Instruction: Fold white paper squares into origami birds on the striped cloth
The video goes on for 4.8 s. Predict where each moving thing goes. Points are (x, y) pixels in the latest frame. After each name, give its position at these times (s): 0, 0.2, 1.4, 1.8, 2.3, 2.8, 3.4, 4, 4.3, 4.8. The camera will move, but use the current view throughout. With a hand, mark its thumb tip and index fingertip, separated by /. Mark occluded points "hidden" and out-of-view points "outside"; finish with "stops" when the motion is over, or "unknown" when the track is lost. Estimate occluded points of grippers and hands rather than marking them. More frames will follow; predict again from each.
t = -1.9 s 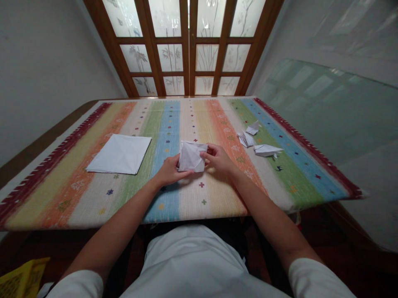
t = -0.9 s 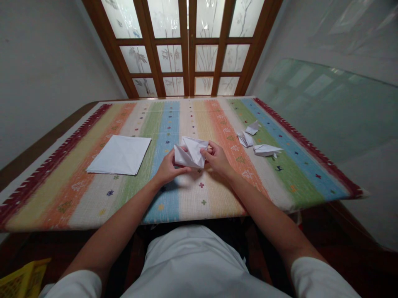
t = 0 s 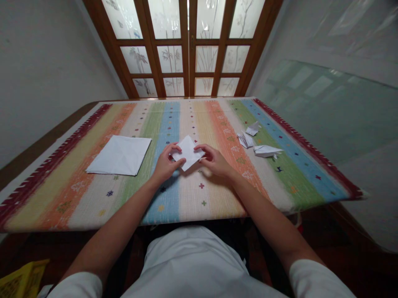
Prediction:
partly folded white origami paper: (188, 153) (188, 165) (195, 170) (194, 168) (193, 169) (194, 168) (194, 169) (194, 168) (192, 164) (192, 165)
left hand: (184, 160)/(180, 152) (178, 166)/(184, 157) (190, 172)/(189, 169) (190, 172)/(191, 173) (187, 171)/(188, 162) (188, 170)/(188, 169) (187, 172)/(185, 170) (187, 168)/(180, 167) (183, 165)/(183, 164) (183, 169)/(185, 169)
right hand: (200, 162)/(193, 152) (204, 162)/(196, 160) (199, 164)/(197, 166) (197, 166)/(194, 160) (198, 163)/(195, 164) (196, 164)/(195, 164) (199, 171)/(198, 166) (200, 175)/(200, 170) (202, 163)/(203, 165) (202, 165)/(199, 170)

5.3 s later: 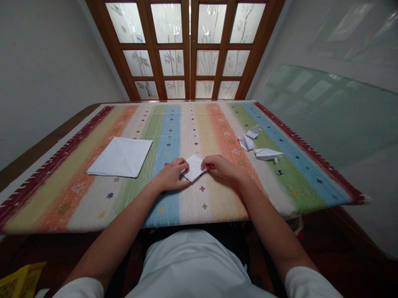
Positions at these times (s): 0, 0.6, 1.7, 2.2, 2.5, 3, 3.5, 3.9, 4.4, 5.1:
left hand: (189, 182)/(187, 176) (191, 184)/(189, 176) (188, 173)/(189, 173) (188, 173)/(191, 169) (188, 172)/(193, 167) (192, 180)/(191, 166) (191, 181)/(191, 165) (191, 180)/(191, 162) (194, 181)/(191, 160) (193, 172)/(190, 158)
right hand: (210, 170)/(203, 173) (214, 172)/(207, 175) (200, 165)/(197, 163) (198, 168)/(194, 169) (197, 169)/(194, 169) (200, 165)/(199, 162) (200, 163)/(200, 164) (198, 159)/(198, 153) (195, 159)/(199, 164) (192, 176)/(193, 172)

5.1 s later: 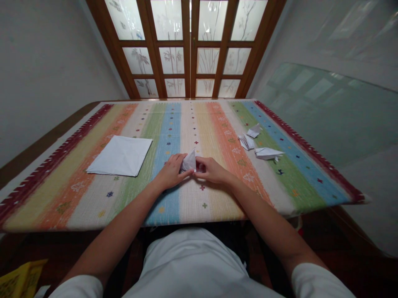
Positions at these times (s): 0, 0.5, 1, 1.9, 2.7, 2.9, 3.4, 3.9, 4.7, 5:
partly folded white origami paper: (190, 163) (190, 162) (196, 166) (195, 170) (196, 175) (196, 175) (196, 175) (197, 177) (191, 168) (194, 163)
left hand: (193, 171)/(190, 157) (191, 170)/(191, 156) (187, 172)/(192, 156) (187, 163)/(190, 156) (191, 168)/(197, 155) (192, 168)/(197, 154) (189, 172)/(197, 160) (194, 179)/(195, 176) (187, 162)/(188, 155) (187, 165)/(190, 161)
right hand: (192, 175)/(193, 171) (193, 167)/(195, 165) (199, 161)/(196, 151) (195, 166)/(197, 164) (194, 162)/(192, 163) (195, 162)/(192, 163) (194, 174)/(193, 167) (199, 167)/(194, 165) (195, 169)/(190, 168) (200, 160)/(199, 161)

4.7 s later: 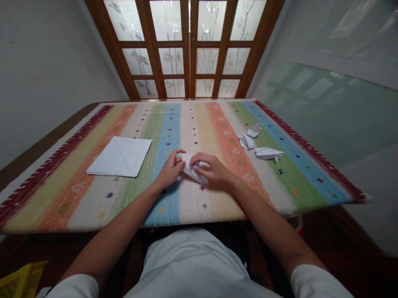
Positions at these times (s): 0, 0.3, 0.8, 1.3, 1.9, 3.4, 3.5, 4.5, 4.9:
partly folded white origami paper: (191, 168) (194, 163) (195, 162) (195, 163) (197, 163) (193, 163) (195, 163) (200, 169) (202, 168)
left hand: (187, 163)/(187, 155) (187, 166)/(190, 161) (189, 170)/(190, 155) (188, 168)/(189, 157) (186, 166)/(188, 159) (189, 166)/(191, 154) (187, 167)/(191, 154) (194, 171)/(197, 159) (193, 171)/(196, 159)
right hand: (194, 169)/(190, 168) (199, 161)/(198, 161) (201, 162)/(203, 152) (202, 155)/(205, 158) (199, 154)/(201, 160) (194, 161)/(196, 156) (197, 158)/(198, 153) (196, 161)/(192, 160) (197, 160)/(199, 157)

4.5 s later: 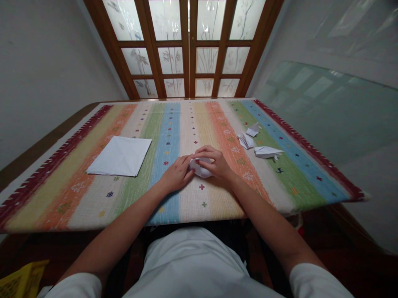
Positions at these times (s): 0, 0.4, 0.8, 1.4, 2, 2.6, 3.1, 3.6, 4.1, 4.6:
left hand: (194, 170)/(197, 158) (193, 170)/(196, 159) (193, 169)/(196, 158) (190, 166)/(193, 157) (188, 164)/(191, 159) (187, 171)/(193, 159) (189, 171)/(194, 158) (188, 161)/(192, 159) (189, 163)/(191, 158) (195, 171)/(194, 158)
right hand: (195, 161)/(191, 159) (196, 159)/(199, 156) (193, 160)/(196, 162) (195, 180)/(199, 170) (198, 170)/(199, 164) (201, 165)/(203, 163) (198, 160)/(197, 157) (195, 163)/(198, 162) (195, 167)/(193, 166) (197, 162)/(191, 159)

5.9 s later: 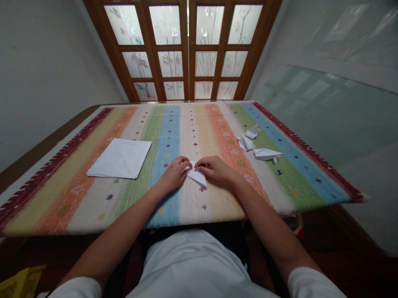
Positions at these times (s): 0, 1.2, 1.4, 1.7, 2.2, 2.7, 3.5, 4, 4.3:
partly folded white origami paper: (197, 176) (194, 169) (194, 172) (195, 172) (195, 174) (187, 162) (189, 161) (194, 162) (193, 164)
left hand: (186, 171)/(193, 170) (186, 167)/(189, 158) (186, 166)/(188, 167) (187, 169)/(191, 170) (189, 167)/(193, 170) (186, 157)/(188, 163) (187, 161)/(188, 158) (188, 161)/(189, 157) (187, 162)/(185, 158)
right hand: (200, 170)/(194, 172) (199, 163)/(196, 161) (199, 165)/(196, 165) (199, 167)/(195, 161) (195, 164)/(193, 157) (193, 172)/(191, 162) (195, 170)/(193, 163) (199, 155)/(198, 155) (200, 158)/(197, 152)

